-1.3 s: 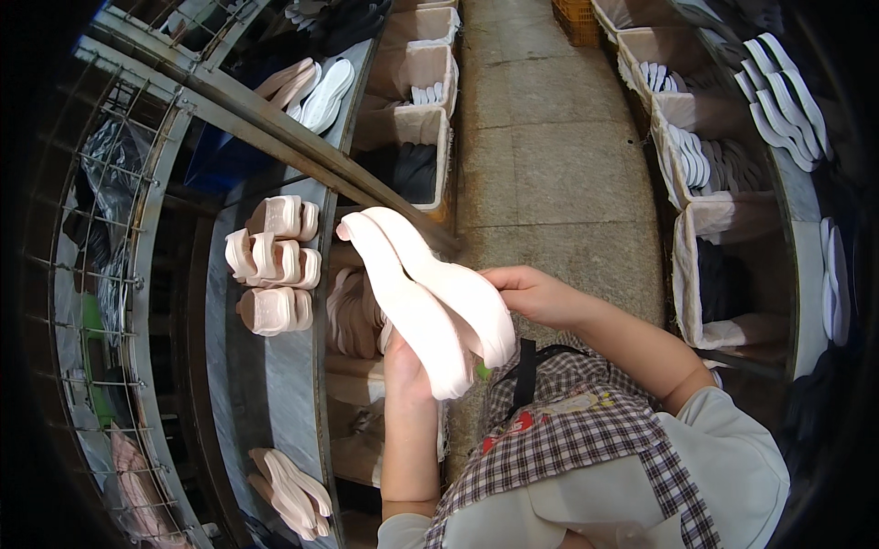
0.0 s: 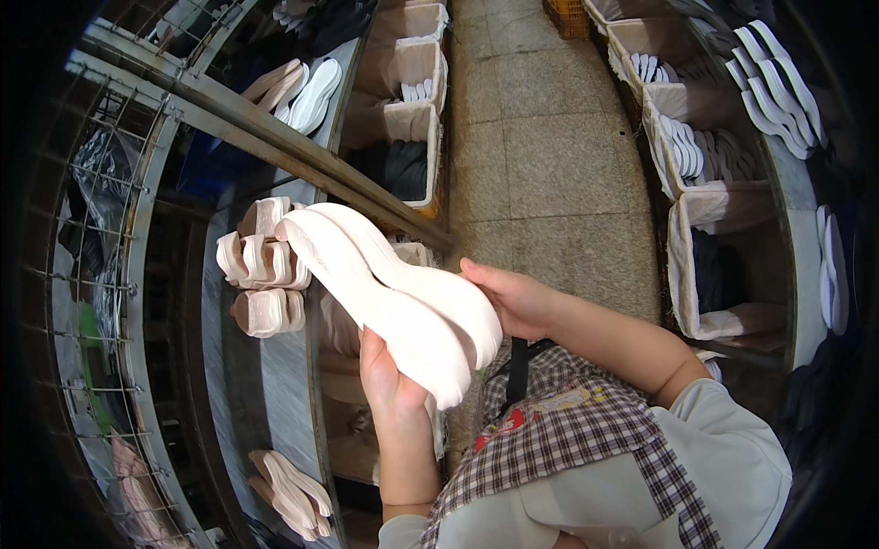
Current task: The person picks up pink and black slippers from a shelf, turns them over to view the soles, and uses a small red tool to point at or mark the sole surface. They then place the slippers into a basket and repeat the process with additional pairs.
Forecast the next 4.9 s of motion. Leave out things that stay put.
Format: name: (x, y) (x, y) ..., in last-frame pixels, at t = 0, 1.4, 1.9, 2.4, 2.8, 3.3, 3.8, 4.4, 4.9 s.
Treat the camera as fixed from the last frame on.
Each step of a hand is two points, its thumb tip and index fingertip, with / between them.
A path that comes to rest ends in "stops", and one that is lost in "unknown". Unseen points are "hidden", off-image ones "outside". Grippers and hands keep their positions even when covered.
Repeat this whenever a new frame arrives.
pale pink shoe sole: (378, 313) (343, 321) (335, 330) (399, 327) (247, 356) (251, 319) (230, 315) stops
pale pink shoe sole: (423, 283) (373, 276) (468, 208) (427, 303) (286, 347) (284, 318) (249, 309) stops
pink perforated shoe sole: (271, 82) (271, 82) (271, 82) (271, 82) (271, 82) (271, 82) (271, 82) (271, 82) (298, 54)
left hand: (368, 310)/(393, 285) (356, 315)/(366, 286) (326, 336)/(336, 291) (385, 335)/(375, 312) (238, 363)/(250, 342) (222, 336)/(248, 339) (420, 230)/(414, 205) (283, 85)/(262, 77) (305, 68)/(303, 57)
right hand: (461, 262)/(425, 291) (455, 361)/(425, 300) (543, 226)/(484, 229) (454, 325)/(428, 317) (444, 459)/(429, 462) (525, 477)/(512, 488) (537, 268)/(507, 286) (380, 5)/(374, 18) outside

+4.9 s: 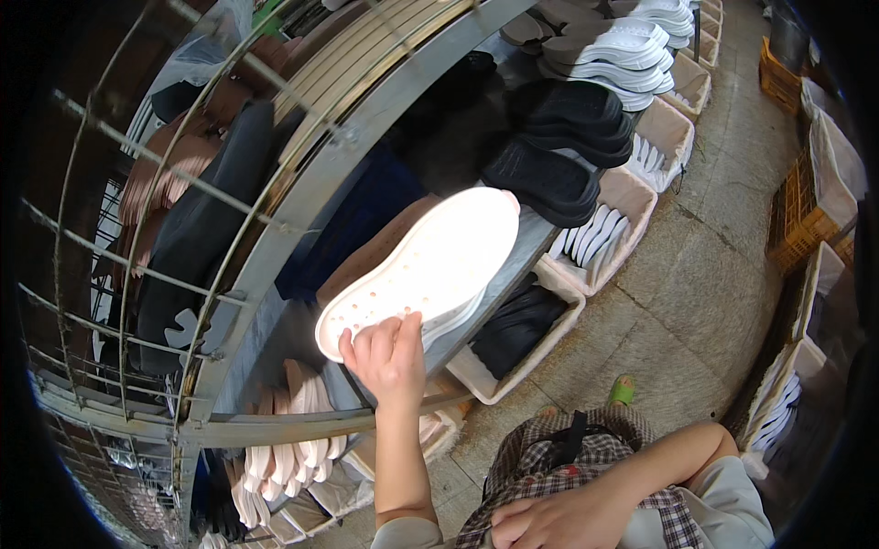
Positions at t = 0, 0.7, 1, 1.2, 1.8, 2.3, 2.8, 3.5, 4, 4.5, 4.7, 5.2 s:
pink perforated shoe sole: (419, 272) (424, 278) (348, 234) (357, 239) (370, 241) stops
left hand: (410, 326)/(413, 316) (415, 335)/(413, 321) (338, 280)/(328, 264) (348, 269)/(341, 253) (510, 348)/(513, 319) (356, 462)/(319, 465) (344, 451)/(324, 446) (391, 452)/(372, 450) (607, 378)/(618, 357) (632, 321)/(642, 298) (611, 308)/(619, 287) (434, 346)/(419, 320)
right hand: outside outside/(673, 527) (703, 532)/(688, 508) (716, 524)/(685, 517) (729, 419)/(722, 425) (589, 423)/(583, 428) (489, 468)/(482, 472) (534, 460)/(527, 462) (705, 360)/(722, 374) (720, 339)/(711, 332) (716, 319)/(709, 317) (703, 299)/(699, 301)

